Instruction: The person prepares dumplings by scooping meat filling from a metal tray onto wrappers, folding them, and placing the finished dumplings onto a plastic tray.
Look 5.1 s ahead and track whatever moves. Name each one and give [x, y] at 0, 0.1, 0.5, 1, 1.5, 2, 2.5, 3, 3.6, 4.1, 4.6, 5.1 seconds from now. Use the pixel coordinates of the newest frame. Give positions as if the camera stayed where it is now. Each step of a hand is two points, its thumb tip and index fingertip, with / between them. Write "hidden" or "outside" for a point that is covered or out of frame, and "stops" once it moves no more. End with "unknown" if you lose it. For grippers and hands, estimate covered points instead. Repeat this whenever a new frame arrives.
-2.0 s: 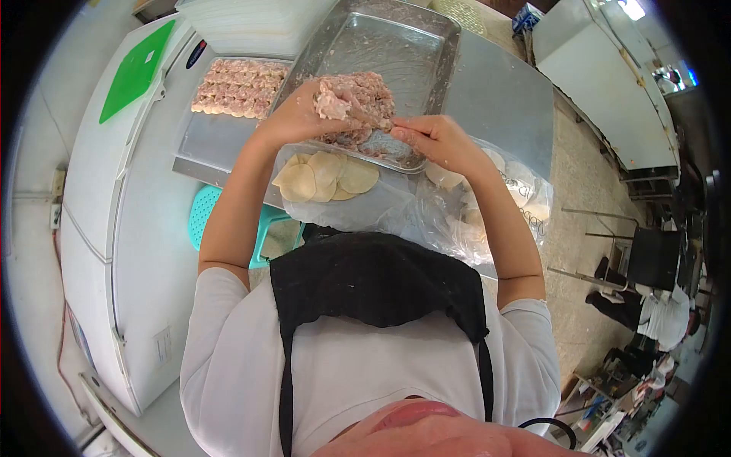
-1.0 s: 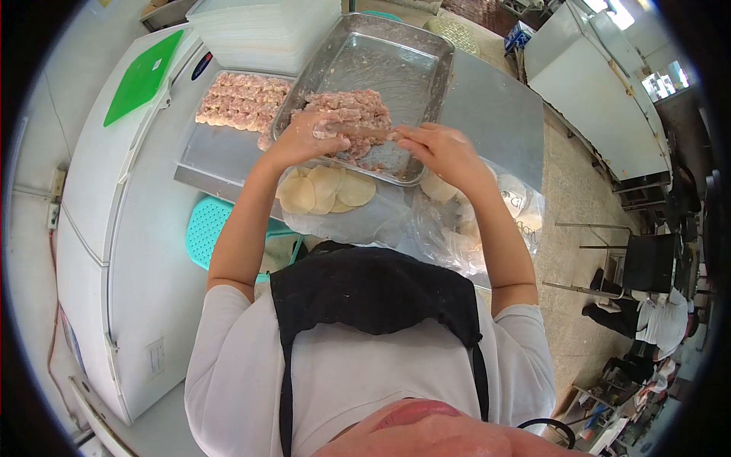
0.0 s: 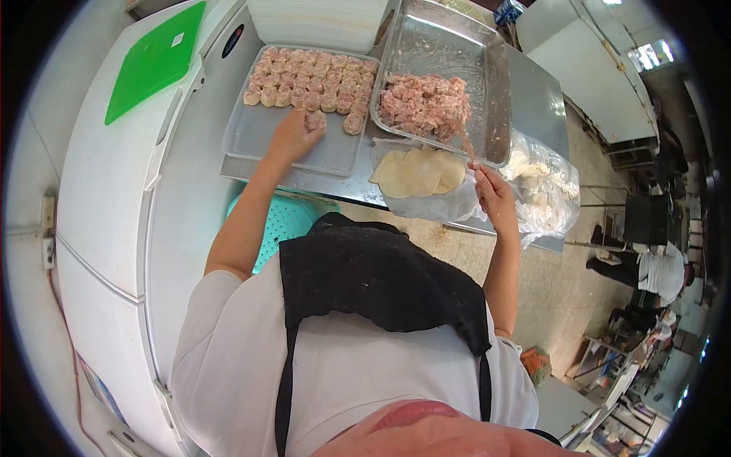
wooden filling spatula: [467, 145] [474, 147] [485, 147] [489, 152] [477, 127] [458, 144] [458, 122] [495, 101] [469, 111] [472, 116] [468, 113] [464, 90]
dumpling with round wrapper: [315, 119] [329, 119] [344, 117] stops
dumpling with round wrapper: hidden hidden hidden [430, 172] [451, 160] [449, 160] [382, 101] [450, 85] [445, 95] [446, 113] [413, 100] [422, 74]
left hand: [324, 129]/[312, 102] [333, 128]/[319, 102] [346, 125]/[345, 99] [433, 178]/[428, 169] [444, 165]/[440, 158] [450, 159]/[447, 154] [376, 89]/[380, 87] [445, 62]/[448, 61] [432, 73]/[434, 73] [433, 91]/[435, 90] [383, 76]/[399, 78] [400, 47]/[415, 50]
right hand: [477, 170]/[470, 163] [485, 177]/[474, 174] [508, 160]/[514, 164] [511, 150]/[512, 150] [496, 137]/[498, 139] [470, 147]/[476, 150] [473, 126]/[469, 134] [506, 102]/[487, 108] [487, 126]/[482, 117] [490, 132]/[486, 119] [485, 128]/[479, 116] [490, 108]/[485, 96]

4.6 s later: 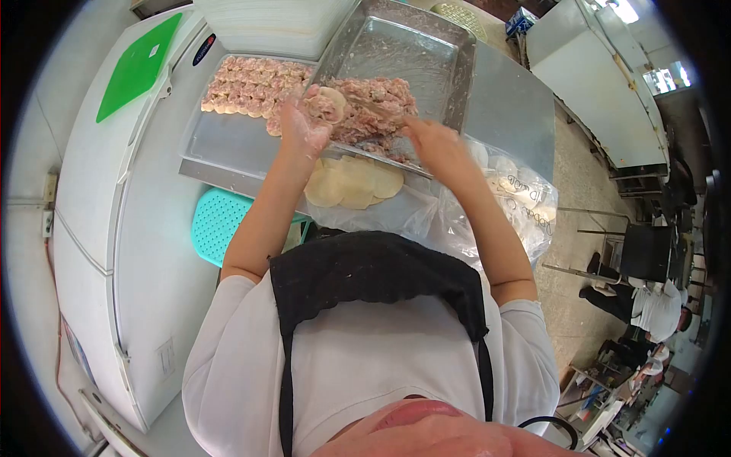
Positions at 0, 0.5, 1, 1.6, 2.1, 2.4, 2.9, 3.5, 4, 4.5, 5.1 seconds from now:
wooden filling spatula: [386, 117] [363, 90] [380, 130] [429, 121] [381, 139] [304, 138] [369, 166] [390, 155] [402, 161] [423, 143] [378, 148]
dumpling with round wrapper: [326, 106] [325, 80] [342, 108] [346, 120] [346, 121] [277, 123] [238, 126] [263, 125] stops
dumpling with round wrapper: hidden hidden hidden hidden hidden hidden hidden hidden [353, 179] [352, 170] [280, 120]
left hand: [295, 84]/[315, 84] [301, 54]/[324, 53] [349, 124]/[357, 105] [367, 131]/[360, 110] [363, 144]/[358, 117] [298, 143]/[297, 115] [239, 136]/[236, 110] [267, 132]/[265, 105] [362, 190]/[369, 175] [344, 160]/[347, 158] [269, 113]/[274, 103]
right hand: [405, 133]/[403, 120] [389, 108]/[392, 95] [401, 142]/[397, 131] [454, 145]/[450, 132] [427, 157]/[426, 139] [344, 162]/[346, 140] [378, 199]/[381, 188] [411, 180]/[420, 190] [428, 168]/[429, 168] [448, 146]/[448, 146] [390, 148]/[401, 154]

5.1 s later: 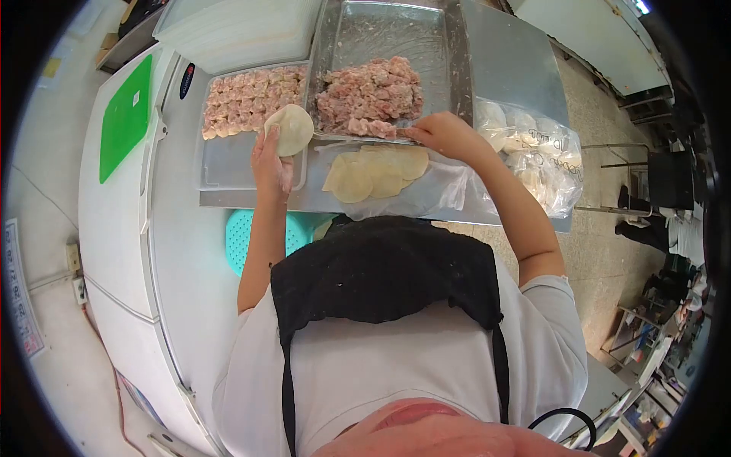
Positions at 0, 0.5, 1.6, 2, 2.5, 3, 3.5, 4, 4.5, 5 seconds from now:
wooden filling spatula: [396, 131] [376, 104] [434, 114] [415, 94] [413, 118] [335, 125] [380, 123] [436, 120] [443, 134] [454, 102]
dumpling with round wrapper: [289, 129] [333, 84] [388, 109] [343, 99] [368, 109] [278, 113] [239, 147] [258, 138] stops
left hand: [275, 125]/[278, 113] [288, 71]/[326, 64] [402, 113]/[401, 88] [376, 99]/[369, 95] [391, 127]/[386, 92] [298, 135]/[287, 111] [247, 153]/[234, 132] [269, 144]/[256, 116] [387, 181]/[382, 169] [381, 167]/[378, 160]
right hand: [409, 129]/[420, 132] [404, 120]/[407, 112] [456, 122]/[438, 110] [450, 103]/[437, 93] [456, 127]/[440, 116] [369, 138]/[363, 119] [406, 151]/[407, 143] [464, 126]/[479, 127] [467, 141]/[467, 140] [475, 118]/[474, 118]

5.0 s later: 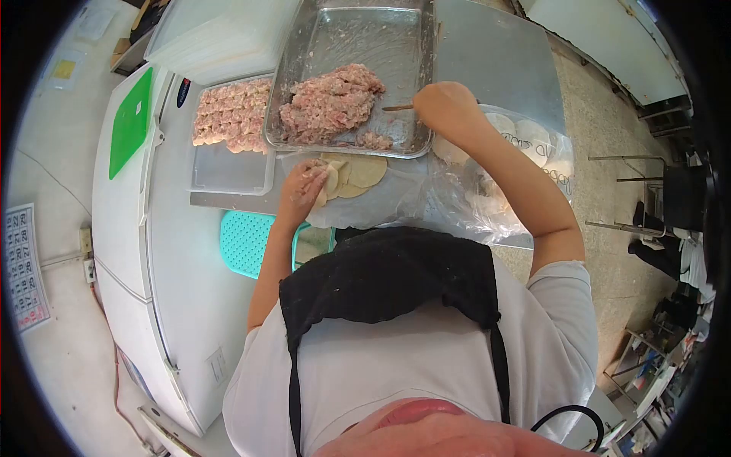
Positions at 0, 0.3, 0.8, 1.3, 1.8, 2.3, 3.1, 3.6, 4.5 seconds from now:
wooden filling spatula: [399, 107] [411, 134] [330, 124] [309, 116] [316, 113] [334, 121] [343, 115] [278, 131] [347, 135]
dumpling with round wrapper: [326, 178] [300, 157] [289, 150] [276, 102] [290, 107] [297, 124] [279, 124] [246, 131] [222, 145]
left hand: [327, 176]/[326, 170] [284, 151]/[291, 148] [283, 145]/[291, 136] [237, 86]/[276, 75] [246, 90]/[287, 74] [331, 133]/[336, 107] [303, 131]/[297, 102] [262, 141]/[254, 122] [228, 145]/[212, 126]
right hand: [422, 123]/[424, 122] [429, 129]/[432, 130] [338, 124]/[348, 127] [331, 126]/[338, 114] [351, 117]/[357, 109] [378, 126]/[373, 121] [375, 124]/[369, 114] [300, 141]/[303, 120] [355, 166]/[358, 170]

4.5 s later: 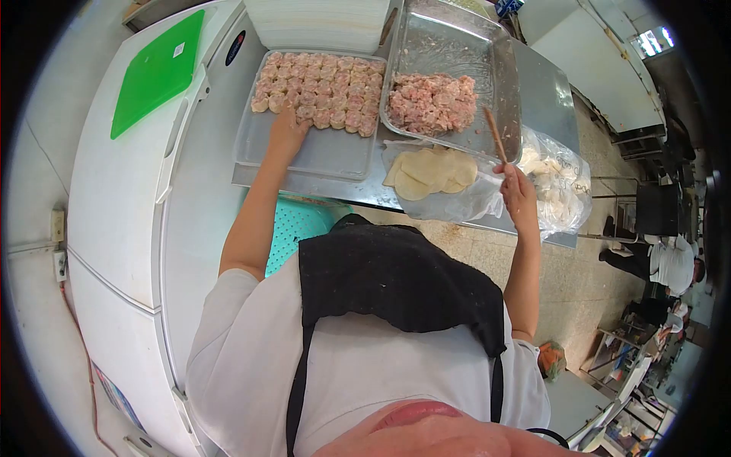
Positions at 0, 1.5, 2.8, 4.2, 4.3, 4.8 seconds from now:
wooden filling spatula: [496, 137] [501, 143] [475, 100] [503, 118] [495, 120] [488, 116]
dumpling with round wrapper: hidden [429, 140] [438, 79] [477, 111] [472, 115] [416, 98]
left hand: [309, 117]/[293, 91] [422, 129]/[422, 121] [411, 49]/[441, 57] [490, 115]/[486, 87] [490, 127]/[480, 103] [441, 116]/[428, 92]
right hand: [506, 164]/[495, 168] [520, 143]/[520, 143] [505, 121]/[501, 110] [531, 133]/[518, 123] [524, 132]/[513, 122] [507, 132]/[504, 126]

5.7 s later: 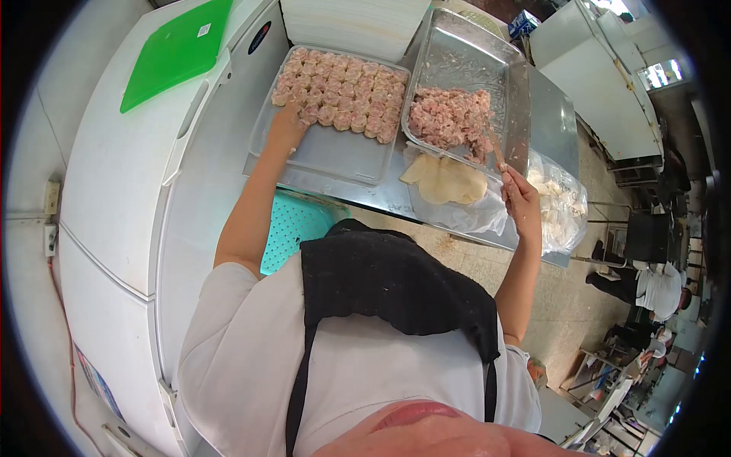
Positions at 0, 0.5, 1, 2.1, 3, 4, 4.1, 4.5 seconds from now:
wooden filling spatula: [497, 151] [496, 153] [492, 139] [493, 154] [480, 101] [538, 146] [525, 144] [495, 131]
dumpling with round wrapper: hidden hidden hidden [455, 164] [472, 94] [515, 128] [515, 132] [463, 125]
left hand: [313, 117]/[300, 87] [308, 101]/[304, 79] [444, 81]/[419, 53] [447, 156]/[449, 156] [455, 69]/[471, 75] [523, 143]/[520, 116] [526, 146]/[518, 122] [489, 146]/[465, 125]
right hand: [505, 173]/[501, 165] [511, 169]/[504, 163] [513, 161]/[509, 146] [508, 153]/[506, 164] [492, 121]/[483, 116] [556, 161]/[542, 154] [544, 161]/[534, 149] [513, 152]/[508, 141]

